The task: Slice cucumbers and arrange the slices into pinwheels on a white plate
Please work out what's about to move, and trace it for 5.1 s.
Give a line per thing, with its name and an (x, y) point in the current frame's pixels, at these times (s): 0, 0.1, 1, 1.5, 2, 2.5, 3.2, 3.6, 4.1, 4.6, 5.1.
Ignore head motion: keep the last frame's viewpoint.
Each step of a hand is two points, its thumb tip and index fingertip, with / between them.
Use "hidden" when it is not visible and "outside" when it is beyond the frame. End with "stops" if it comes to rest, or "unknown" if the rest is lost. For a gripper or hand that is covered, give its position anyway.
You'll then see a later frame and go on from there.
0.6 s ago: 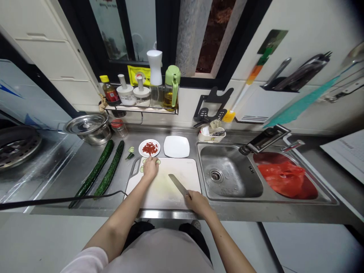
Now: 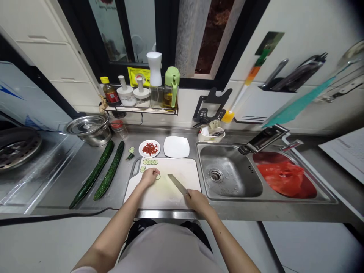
kitchen knife with black handle: (182, 189) (182, 188) (174, 194) (173, 195) (173, 195) (172, 194) (172, 195) (171, 194) (175, 192) (177, 188) (180, 190)
right hand: (188, 195)/(187, 197) (188, 195)/(187, 197) (180, 197)/(180, 200) (181, 203)/(178, 201) (179, 200)/(177, 200) (178, 198)/(175, 197) (179, 200)/(176, 199) (177, 198)/(175, 198) (181, 197)/(177, 196) (182, 189)/(179, 190) (184, 191)/(183, 193)

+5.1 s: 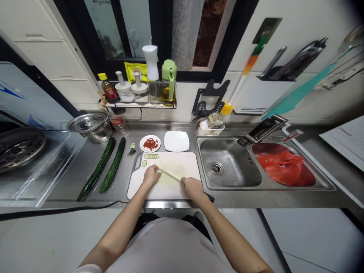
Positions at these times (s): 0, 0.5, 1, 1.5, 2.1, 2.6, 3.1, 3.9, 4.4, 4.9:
round cucumber slice: (160, 171) (160, 172) (148, 169) (144, 165) hidden hidden hidden (144, 166) stops
round cucumber slice: (157, 156) (157, 156) (157, 156) (157, 156) (157, 156) (157, 156) (157, 157) (162, 170) stops
left hand: (158, 173)/(158, 170) (158, 173)/(158, 170) (147, 168)/(146, 167) (142, 165)/(142, 164) (144, 163)/(144, 162) (156, 158)/(155, 154) (155, 159)/(157, 156) (159, 168)/(161, 166) (158, 169)/(160, 169) (158, 170)/(160, 169)

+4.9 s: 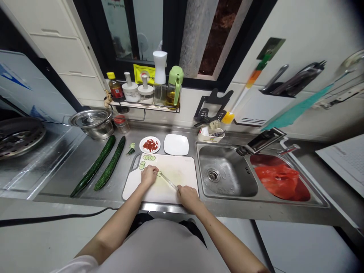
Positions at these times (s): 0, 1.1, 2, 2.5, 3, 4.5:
kitchen knife with black handle: (174, 187) (173, 186) (172, 186) (174, 183) (179, 186) (180, 183)
round cucumber slice: (159, 174) (159, 174) (159, 173) (160, 173) (159, 173) (142, 169)
left hand: (155, 172)/(158, 171) (155, 171)/(158, 171) (157, 173)/(157, 172) (157, 173)/(157, 172) (157, 173)/(157, 171) (138, 169)/(139, 168)

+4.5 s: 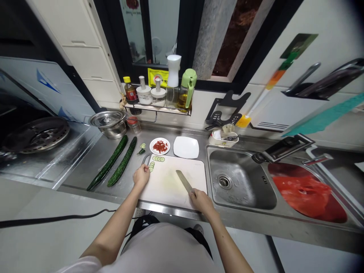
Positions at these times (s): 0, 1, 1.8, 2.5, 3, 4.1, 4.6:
kitchen knife with black handle: (189, 187) (189, 187) (189, 189) (183, 193) stops
round cucumber slice: (163, 159) (163, 159) (168, 176) stops
left hand: (147, 170)/(148, 168) (162, 161)/(161, 157) (166, 174)/(167, 173) (165, 173)/(167, 172) (165, 174)/(168, 173) (166, 175)/(167, 172) (167, 177)/(167, 172)
right hand: (192, 193)/(192, 195) (193, 193)/(191, 194) (193, 193)/(193, 192) (189, 200)/(188, 198) (192, 200)/(187, 197) (189, 197)/(184, 193) (190, 199)/(186, 196)

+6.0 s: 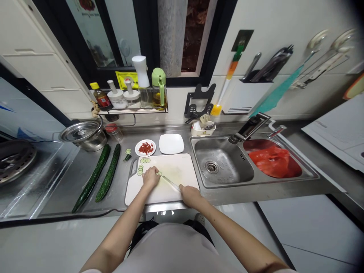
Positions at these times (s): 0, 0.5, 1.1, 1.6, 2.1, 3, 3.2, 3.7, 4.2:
round cucumber slice: (160, 174) (159, 178) (140, 176) (139, 175) hidden hidden (139, 175) stops
round cucumber slice: (148, 160) (148, 160) (148, 160) (148, 160) (148, 160) (155, 166) (158, 172) (158, 175) (159, 176)
left hand: (158, 174)/(157, 172) (157, 178)/(156, 178) (139, 176)/(138, 177) (137, 175)/(137, 175) (145, 164)/(144, 160) (152, 166)/(151, 164) (156, 172)/(155, 170) stops

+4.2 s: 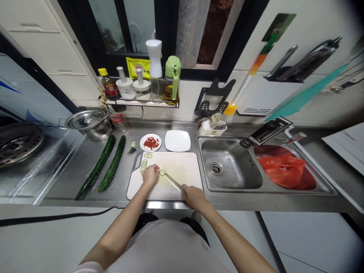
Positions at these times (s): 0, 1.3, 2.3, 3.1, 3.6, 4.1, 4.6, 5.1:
round cucumber slice: (162, 173) (162, 173) (162, 172) (162, 173) (163, 173) (163, 173) (150, 173) (142, 172)
left hand: (158, 170)/(159, 169) (158, 170)/(159, 169) (159, 173)/(159, 169) (159, 173)/(159, 170) (159, 173)/(161, 171) (160, 173)/(162, 173) (148, 173)/(148, 173) (138, 173)/(139, 169)
right hand: (186, 191)/(185, 190) (183, 188)/(180, 187) (185, 191)/(183, 190) (186, 191)/(181, 189) (190, 196)/(187, 195) (188, 194)/(187, 194) (182, 188)/(183, 188) (182, 188)/(182, 189)

